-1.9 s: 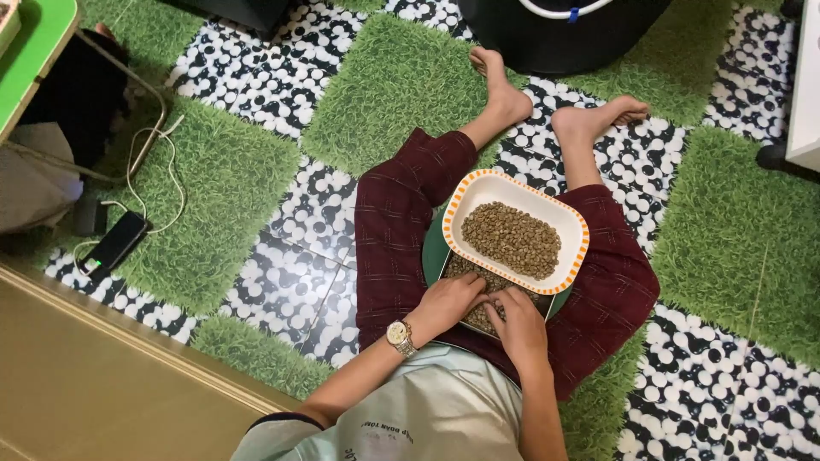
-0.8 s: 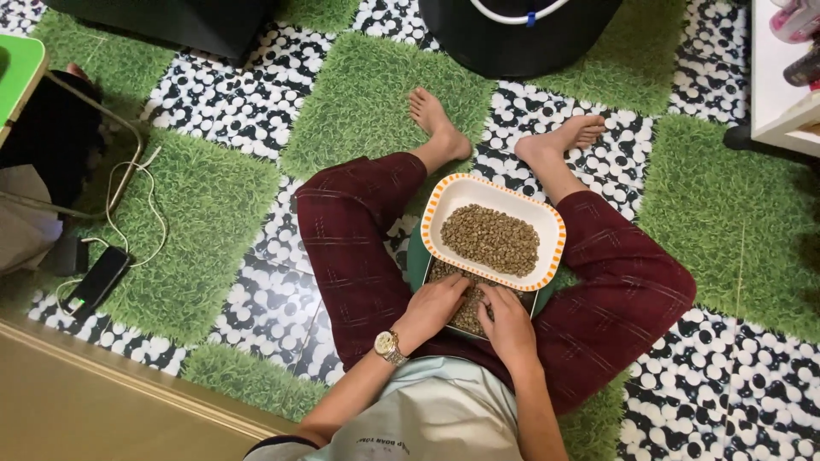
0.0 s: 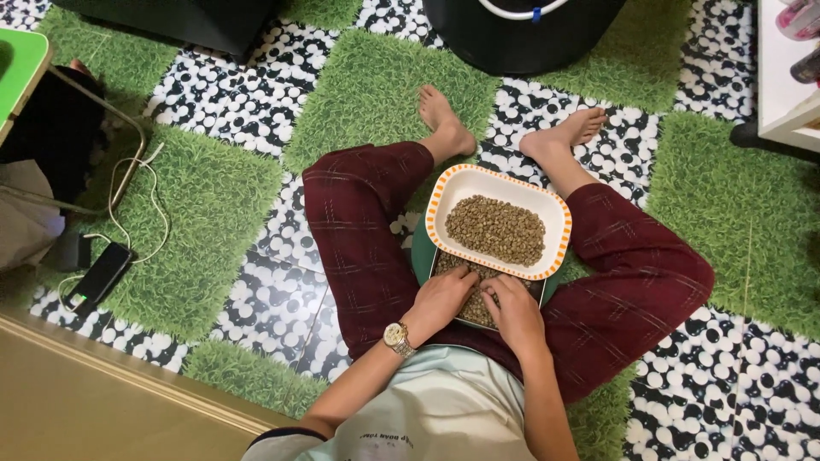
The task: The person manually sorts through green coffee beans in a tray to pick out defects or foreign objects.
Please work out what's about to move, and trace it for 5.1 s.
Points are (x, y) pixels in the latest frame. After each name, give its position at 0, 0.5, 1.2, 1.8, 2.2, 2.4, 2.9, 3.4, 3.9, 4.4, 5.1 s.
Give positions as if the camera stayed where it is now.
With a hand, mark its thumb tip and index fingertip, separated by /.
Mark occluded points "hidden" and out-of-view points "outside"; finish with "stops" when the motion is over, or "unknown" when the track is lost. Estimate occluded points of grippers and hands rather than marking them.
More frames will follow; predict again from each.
pinch of green coffee beans: hidden (472, 275) (481, 276) (488, 229) hidden hidden hidden hidden hidden hidden hidden
pinch of green coffee beans: hidden hidden hidden hidden hidden hidden (472, 284) (474, 283) (478, 282) (480, 239) hidden
left hand: (469, 289)/(474, 280) (475, 289)/(472, 284) (480, 288)/(483, 287) (501, 237)/(487, 237) (483, 292)/(478, 284) (470, 300)/(465, 287) (471, 294)/(471, 293) (475, 291)/(472, 293) (480, 290)/(474, 295) (486, 244)/(480, 245) (470, 303)/(467, 285)
right hand: (486, 296)/(484, 289) (485, 295)/(486, 290) (503, 275)/(511, 277) (486, 297)/(489, 297) (486, 298)/(486, 288) (483, 300)/(484, 284) (484, 298)/(485, 290) (485, 294)/(485, 288) (492, 287)/(492, 285) (510, 275)/(516, 274) (489, 306)/(495, 285)

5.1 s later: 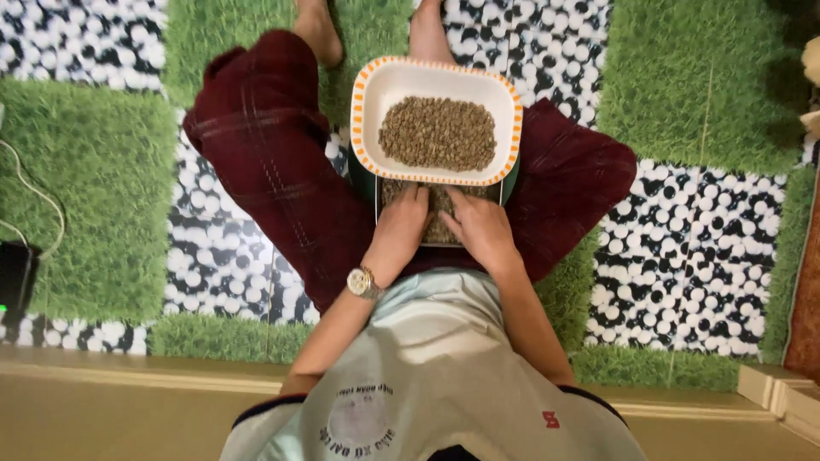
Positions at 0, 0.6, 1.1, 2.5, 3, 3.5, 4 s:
pinch of green coffee beans: hidden (444, 206) (446, 201) (476, 147) hidden hidden hidden
left hand: (428, 214)/(422, 196) (434, 213)/(431, 201) (435, 205)/(433, 202) (434, 211)/(423, 204) (408, 212)/(415, 189) (421, 229)/(418, 201) (430, 216)/(424, 210)
right hand: (449, 214)/(451, 189) (448, 209)/(445, 199) (448, 207)/(443, 198) (466, 151)/(470, 146) (444, 227)/(449, 204) (441, 220)/(443, 206) (439, 213)/(437, 207)

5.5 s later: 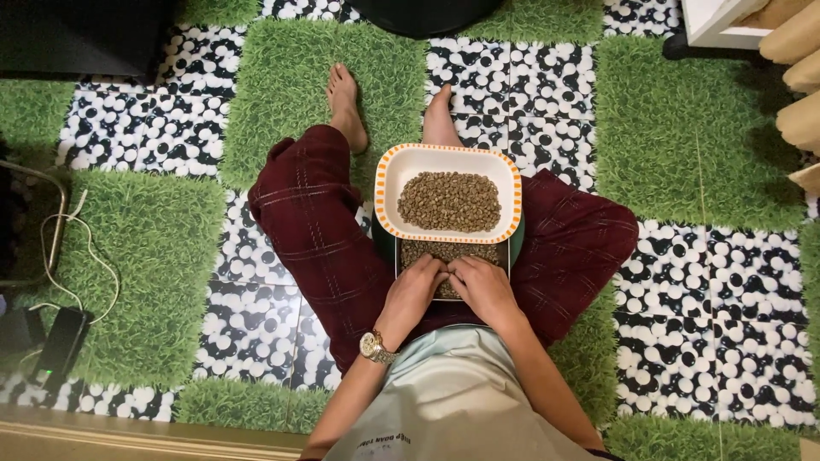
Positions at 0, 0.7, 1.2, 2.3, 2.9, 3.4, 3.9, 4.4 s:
pinch of green coffee beans: (452, 269) (451, 268) (481, 218) hidden hidden hidden hidden hidden
left hand: (449, 275)/(443, 275) (450, 224)/(447, 219) (452, 285)/(441, 271) (450, 277)/(446, 274) (451, 271)/(448, 273) (440, 200)/(440, 197) (449, 293)/(437, 273) (446, 285)/(441, 276)
right hand: (453, 274)/(452, 270) (453, 271)/(449, 268) (474, 220)/(470, 212) (459, 280)/(459, 274) (461, 274)/(465, 271) (460, 275)/(464, 272) (472, 224)/(476, 209) (463, 284)/(459, 269)

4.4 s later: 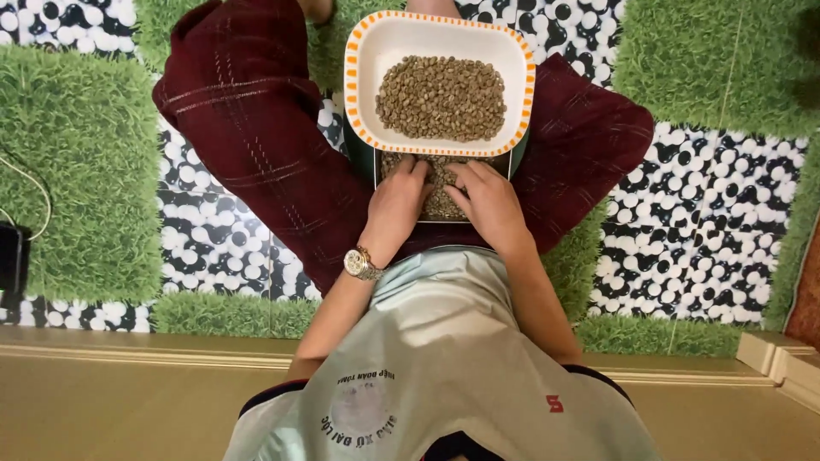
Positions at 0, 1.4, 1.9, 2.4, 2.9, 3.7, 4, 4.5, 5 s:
pinch of green coffee beans: hidden (450, 178) (481, 105) hidden hidden hidden hidden hidden hidden
left hand: (431, 188)/(426, 176) (436, 179)/(435, 175) (419, 102)/(408, 111) (429, 178)/(429, 161) (431, 173)/(432, 164) stops
right hand: (452, 187)/(448, 168) (453, 179)/(446, 174) (464, 103)/(474, 99) (456, 179)/(454, 165) (446, 177)/(448, 164) (442, 174)/(447, 170) stops

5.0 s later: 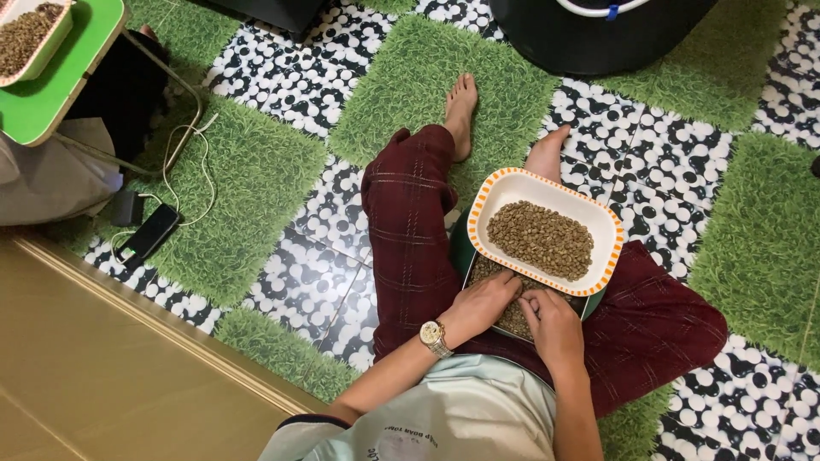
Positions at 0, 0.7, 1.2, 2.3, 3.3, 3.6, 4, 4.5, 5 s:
pinch of green coffee beans: (529, 300) (533, 302) (534, 300) (535, 297) (541, 301) (549, 300) (583, 265) hidden hidden
left hand: (513, 295)/(515, 288) (510, 300)/(511, 297) (513, 298)/(514, 293) (511, 297)/(512, 294) (513, 298)/(510, 296) (519, 304)/(519, 299) (540, 265)/(544, 255) (525, 304)/(518, 298) (519, 298)/(519, 292)
right hand: (523, 302)/(529, 300) (524, 305)/(529, 300) (524, 302)/(529, 297) (526, 301)/(531, 293) (531, 302)/(536, 297) (539, 303)/(545, 294) (575, 267)/(579, 257) (537, 315)/(539, 299) (530, 312)/(532, 296)

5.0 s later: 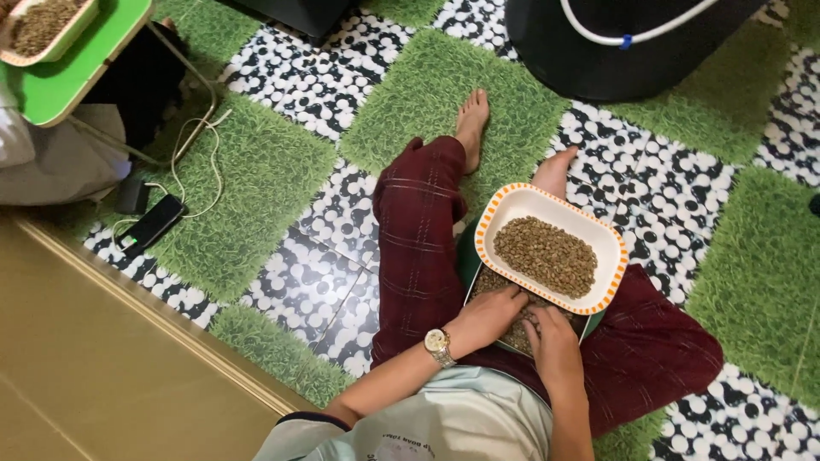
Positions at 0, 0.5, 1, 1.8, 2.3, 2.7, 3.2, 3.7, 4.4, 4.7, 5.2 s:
pinch of green coffee beans: hidden hidden (529, 299) (527, 299) (529, 300) (546, 296) (553, 267) hidden hidden hidden hidden
left hand: (516, 313)/(517, 307) (512, 311)/(526, 303) (529, 309)/(528, 306) (531, 312)/(527, 307) (533, 310)/(526, 306) (552, 307)/(553, 302) (560, 281)/(559, 266) (512, 300)/(520, 290) (504, 310)/(516, 299) (504, 308)/(514, 302) (534, 307)/(531, 305)
right hand: (526, 327)/(529, 312) (532, 318)/(536, 312) (538, 317)/(539, 311) (540, 318)/(539, 305) (538, 319)/(539, 302) (536, 319)/(539, 304) (536, 321)/(537, 314) (556, 303)/(553, 296) (530, 322)/(532, 308) (530, 320)/(531, 309) (537, 310)/(538, 305)

